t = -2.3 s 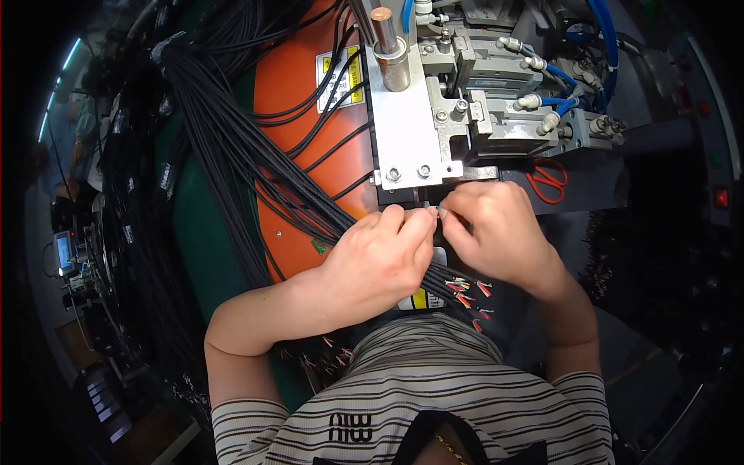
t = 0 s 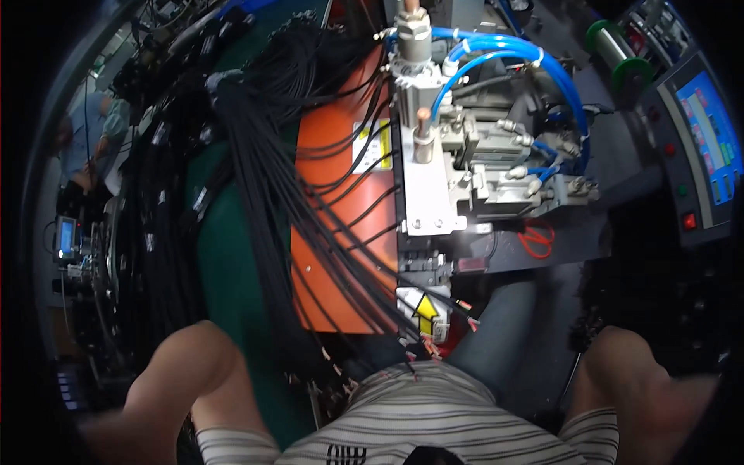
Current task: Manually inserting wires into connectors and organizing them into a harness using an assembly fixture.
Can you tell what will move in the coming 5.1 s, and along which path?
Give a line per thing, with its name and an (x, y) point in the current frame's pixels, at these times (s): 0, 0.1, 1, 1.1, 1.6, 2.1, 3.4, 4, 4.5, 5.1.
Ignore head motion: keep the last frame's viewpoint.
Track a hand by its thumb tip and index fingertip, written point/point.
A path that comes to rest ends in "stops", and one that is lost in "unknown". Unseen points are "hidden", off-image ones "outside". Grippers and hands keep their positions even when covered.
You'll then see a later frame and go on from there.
bunch of black cables: (331, 238) (331, 238) (326, 229) (322, 229) (322, 221) (316, 220) (305, 214) (317, 216) (325, 221) (326, 225)

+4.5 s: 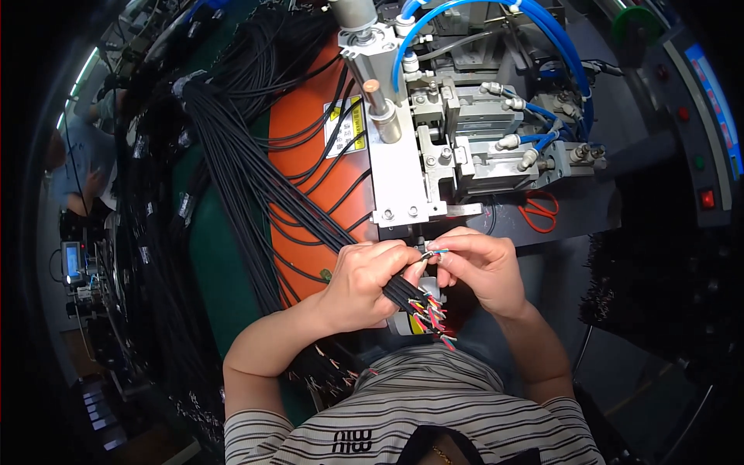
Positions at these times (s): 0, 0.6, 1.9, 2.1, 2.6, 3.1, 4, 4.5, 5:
bunch of black cables: (305, 212) (305, 216) (306, 220) (305, 221) (307, 219) (305, 218) (287, 213) (289, 214) (286, 205)
left hand: (419, 268)/(414, 261) (409, 283)/(413, 270) (422, 289)/(419, 275) (405, 286)/(418, 246) (405, 283)/(430, 247) (402, 279)/(425, 247) (401, 281)/(397, 265) (420, 271)/(421, 256) (394, 293)/(421, 262)
right hand: (441, 259)/(427, 246) (446, 256)/(435, 250) (438, 264)/(441, 261) (444, 253)/(449, 252) (443, 250)/(445, 243) (444, 244)/(445, 241) (432, 273)/(423, 255) (449, 250)/(435, 243) (431, 263)/(415, 263)

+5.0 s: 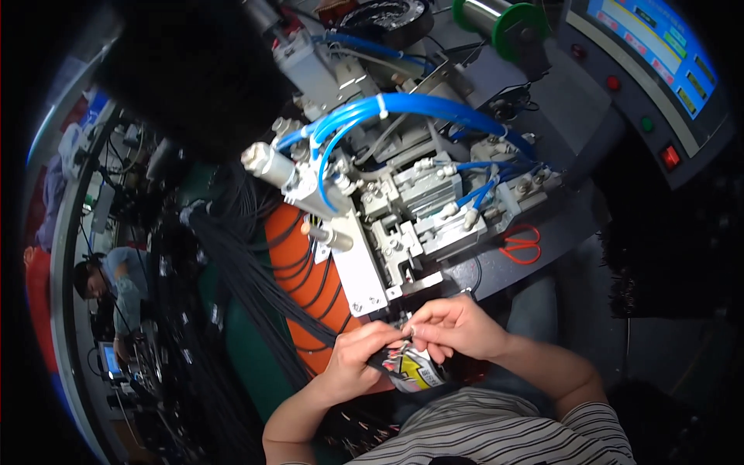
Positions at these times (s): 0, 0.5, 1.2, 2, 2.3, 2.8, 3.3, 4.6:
bunch of black cables: (291, 308) (293, 303) (290, 306) (300, 320) stops
black cable with colored wires: (405, 337) (408, 330) (404, 333) (408, 334) (401, 335) (403, 322) (402, 317) (354, 316)
left hand: (395, 358)/(407, 330) (401, 361)/(402, 329) (402, 354)/(399, 326) (402, 351)/(402, 332) (407, 348)/(404, 337) (398, 350)/(400, 317) (403, 348)/(414, 317) (407, 346)/(394, 333)
right hand: (415, 329)/(403, 332) (415, 335)/(407, 333) (413, 331)/(405, 325) (426, 328)/(412, 324) (424, 330)/(409, 326) (431, 315)/(430, 313) (429, 313)/(424, 310) (423, 325)/(407, 321)

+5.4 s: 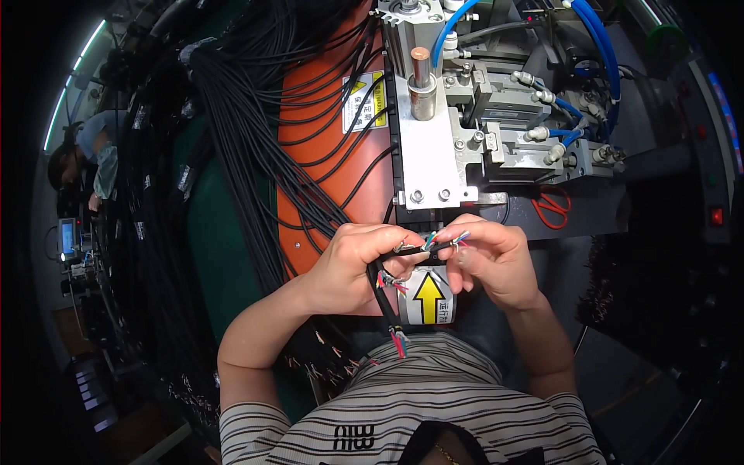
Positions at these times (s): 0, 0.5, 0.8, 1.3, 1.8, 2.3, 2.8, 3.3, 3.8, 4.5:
bunch of black cables: (300, 192) (307, 196) (307, 195) (305, 193) (305, 194) (306, 199) (309, 200) (286, 182) (286, 183) (303, 192)
black cable with colored wires: (432, 248) (439, 242) (444, 244) (442, 242) (442, 245) (447, 234) (444, 229) (418, 229) hidden hidden
black cable with colored wires: hidden hidden hidden hidden hidden hidden hidden hidden (424, 252) (440, 248)
left hand: (412, 259)/(420, 247) (434, 268)/(424, 259) (436, 261)/(428, 260) (433, 264)/(427, 261) (427, 271)/(422, 266) (416, 272)/(439, 231) (419, 268)/(449, 229) (371, 260)/(396, 233) (407, 283)/(409, 248) (432, 260)/(426, 250)
right hand: (450, 254)/(437, 241) (448, 251)/(446, 223) (465, 244)/(447, 229) (463, 248)/(446, 236) (453, 244)/(455, 239) (459, 238)/(462, 237) (457, 234)/(458, 224) (455, 232)/(457, 231) (448, 261)/(435, 243) (458, 236)/(462, 240)

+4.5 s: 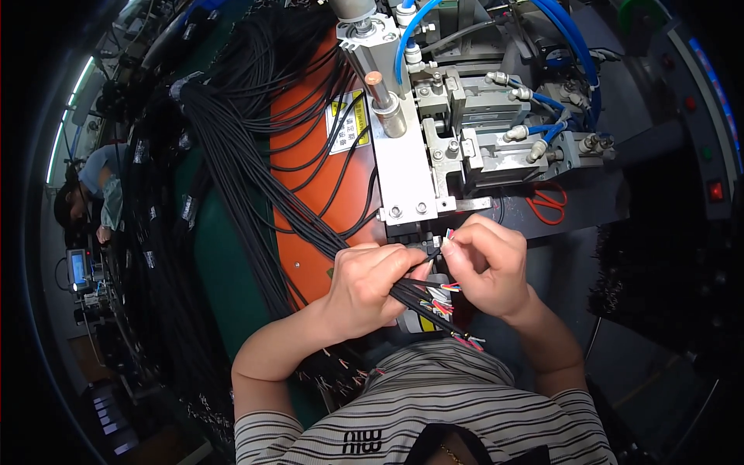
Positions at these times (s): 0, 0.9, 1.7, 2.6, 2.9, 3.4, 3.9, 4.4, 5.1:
bunch of black cables: (295, 215) (296, 216) (295, 215) (298, 217) (298, 219) (285, 211) (277, 204) (288, 214) (293, 218)
black cable with colored wires: (431, 257) (428, 257) (433, 252) (435, 240) (436, 238) (422, 239) hidden hidden hidden
black cable with colored wires: hidden hidden hidden hidden hidden hidden (402, 264) (429, 244) (442, 256)
left hand: (425, 269)/(418, 261) (427, 275)/(417, 271) (423, 278)/(417, 275) (415, 278)/(431, 243) (420, 276)/(429, 246) (390, 274)/(416, 245) (399, 272)/(395, 248) (419, 261)/(420, 246) (419, 279)/(430, 253)
right hand: (448, 244)/(452, 247) (435, 266)/(429, 236) (449, 253)/(433, 244) (445, 248)/(453, 247) (449, 247)/(455, 247) (447, 239)/(449, 236) (429, 276)/(416, 259) (450, 250)/(435, 235) (451, 247)/(442, 247)

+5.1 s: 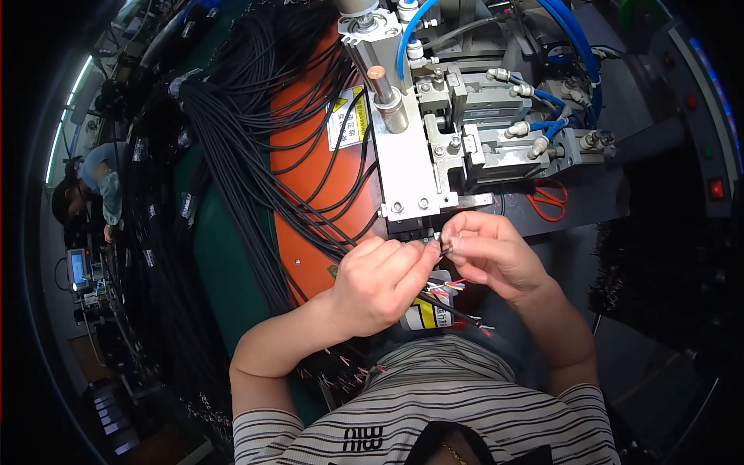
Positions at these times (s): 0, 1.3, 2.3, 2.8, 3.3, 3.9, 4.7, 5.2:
bunch of black cables: (293, 215) (293, 214) (296, 215) (294, 216) (296, 216) (276, 204) (291, 210) (292, 208)
black cable with colored wires: (443, 252) (436, 240) (440, 238) (440, 238) (436, 236) (411, 238) hidden hidden
black cable with colored wires: hidden hidden hidden hidden hidden hidden (413, 259) (434, 260)
left hand: (420, 275)/(431, 250) (408, 276)/(425, 242) (395, 280)/(430, 239) (402, 276)/(435, 239) (408, 281)/(435, 240) (369, 270)/(395, 243) (411, 267)/(412, 252) (416, 275)/(428, 255)
right hand: (452, 243)/(443, 243) (451, 245)/(456, 244) (452, 241)/(452, 235) (450, 243)/(453, 237) (452, 242)/(453, 231) (447, 234)/(450, 233) (444, 255)/(431, 243) (440, 263)/(435, 248)

